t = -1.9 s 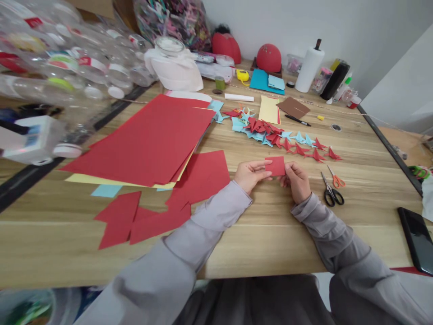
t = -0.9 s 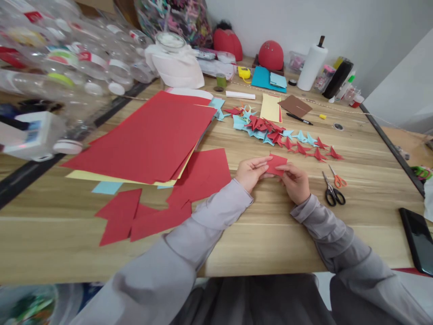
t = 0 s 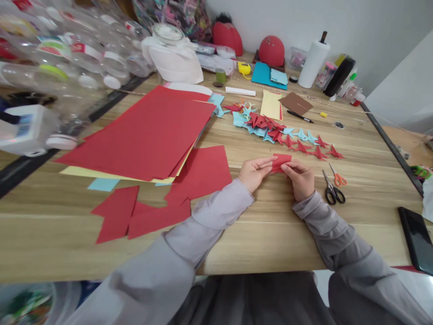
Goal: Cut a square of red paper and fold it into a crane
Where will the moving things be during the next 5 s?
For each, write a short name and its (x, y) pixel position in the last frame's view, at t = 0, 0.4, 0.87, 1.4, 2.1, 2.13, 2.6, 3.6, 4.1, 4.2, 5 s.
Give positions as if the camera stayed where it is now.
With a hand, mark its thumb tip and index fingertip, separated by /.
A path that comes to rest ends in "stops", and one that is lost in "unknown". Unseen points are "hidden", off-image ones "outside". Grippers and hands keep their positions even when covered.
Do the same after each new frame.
left hand: (278, 168)/(277, 157) (279, 172)/(277, 159) (282, 173)/(279, 164) (282, 176)/(279, 164) (281, 175)/(272, 168) (280, 173)/(271, 168) (287, 175)/(282, 175) (280, 175)/(283, 175) (277, 171)/(279, 172) (278, 171)/(280, 172) (281, 176)/(281, 177)
right hand: (281, 166)/(283, 166) (284, 164)/(286, 164) (285, 163)/(288, 165) (283, 163)/(288, 165) (284, 163)/(291, 157) (284, 163)/(291, 157) (281, 165)/(288, 159) (284, 163)/(290, 159) (282, 167)/(290, 158) (282, 167)/(288, 160) (282, 164)/(287, 165)

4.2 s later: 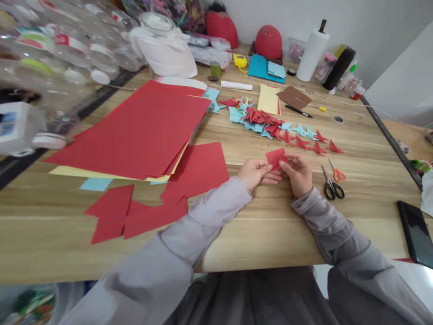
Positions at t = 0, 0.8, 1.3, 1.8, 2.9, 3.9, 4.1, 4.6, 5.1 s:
left hand: (276, 167)/(278, 168) (279, 172)/(280, 173) (282, 173)/(280, 172) (281, 176)/(283, 170) (280, 174)/(281, 176) (281, 174)/(281, 175) (282, 174)/(281, 177) (284, 172)/(280, 177) (281, 170)/(278, 173)
right hand: (280, 162)/(286, 156) (280, 160)/(286, 161) (278, 161)/(284, 163) (280, 160)/(285, 161) (279, 161)/(284, 162) (277, 164)/(285, 174) (280, 159)/(285, 174) (275, 165)/(283, 175) (282, 158)/(287, 170)

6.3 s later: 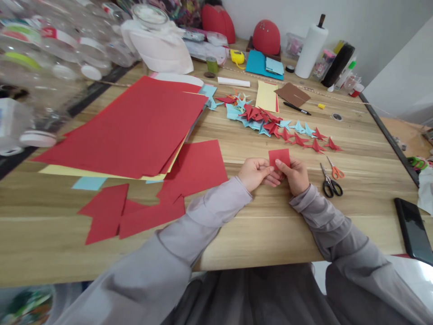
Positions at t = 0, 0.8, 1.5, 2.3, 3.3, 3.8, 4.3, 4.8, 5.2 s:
small folded red paper square: (279, 158) (277, 162) (275, 166) (272, 168) (270, 159) stops
left hand: (276, 169)/(275, 171) (272, 155)/(264, 162) (278, 161)/(264, 170) (270, 151)/(262, 165) (271, 154)/(269, 155) (272, 155)/(270, 155) (276, 159)/(272, 154) (270, 153)/(270, 155) (275, 157)/(272, 156)
right hand: (276, 160)/(279, 169) (277, 163)/(280, 174) (269, 171)/(270, 181) (268, 173)/(270, 182) (276, 162)/(277, 155) (278, 163)/(280, 151) (279, 164)/(279, 152) (275, 167)/(270, 166) (273, 168)/(274, 159)

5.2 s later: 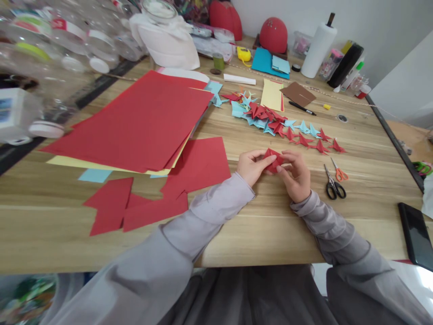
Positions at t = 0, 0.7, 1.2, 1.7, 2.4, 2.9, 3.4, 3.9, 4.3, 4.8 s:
small folded red paper square: (273, 161) (273, 165) (273, 167) (273, 170) (273, 169) (273, 169) (273, 169) (273, 170) stops
left hand: (280, 157)/(276, 155) (282, 159)/(277, 161) (280, 158)/(277, 162) (278, 155)/(275, 164) (279, 154)/(275, 163) (278, 152)/(274, 165) (281, 157)/(276, 163) stops
right hand: (277, 167)/(278, 159) (273, 168)/(276, 164) (274, 166)/(275, 166) (272, 168)/(275, 167) (272, 168)/(274, 172) stops

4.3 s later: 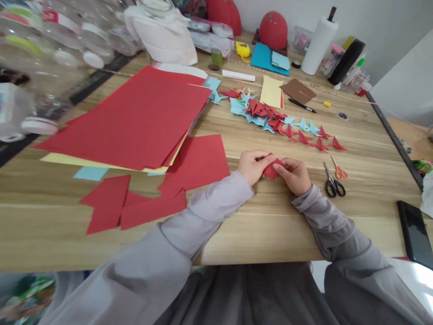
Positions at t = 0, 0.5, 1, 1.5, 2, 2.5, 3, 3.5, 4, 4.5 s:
left hand: (279, 155)/(276, 161) (283, 160)/(277, 158) (282, 161)/(275, 159) (271, 144)/(271, 159) (279, 162)/(273, 158) (277, 157)/(273, 157) (280, 160)/(276, 155) (275, 154)/(269, 149) (273, 150)/(267, 147) (280, 164)/(277, 155)
right hand: (273, 166)/(274, 171) (273, 167)/(274, 173) (273, 168)/(275, 174) (273, 167)/(275, 175) (273, 167)/(274, 172) (272, 168)/(275, 173) (273, 167)/(276, 171) (275, 169)/(272, 166) (273, 165)/(276, 169) (277, 160)/(279, 164)

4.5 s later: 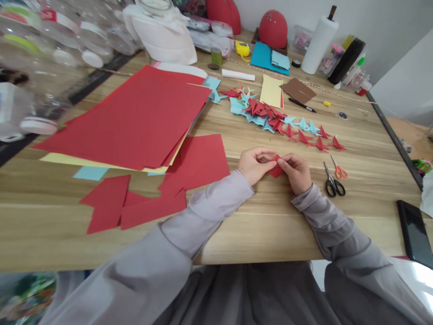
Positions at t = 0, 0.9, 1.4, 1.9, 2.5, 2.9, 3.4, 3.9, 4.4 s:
small folded red paper square: (276, 167) (282, 164) (282, 163) (278, 162) (272, 167) (270, 163) stops
left hand: (280, 163)/(277, 154) (278, 163)/(276, 154) (275, 163)/(276, 153) (277, 157)/(273, 150) (278, 156)/(270, 153) (275, 154)/(267, 151) (277, 155)/(268, 151) (280, 159)/(272, 157) (281, 159)/(273, 156)
right hand: (277, 160)/(279, 164) (285, 154)/(286, 161) (287, 153)/(290, 161) (282, 157)/(283, 162) (274, 165)/(275, 169) (274, 167)/(274, 166) (274, 164)/(277, 171) stops

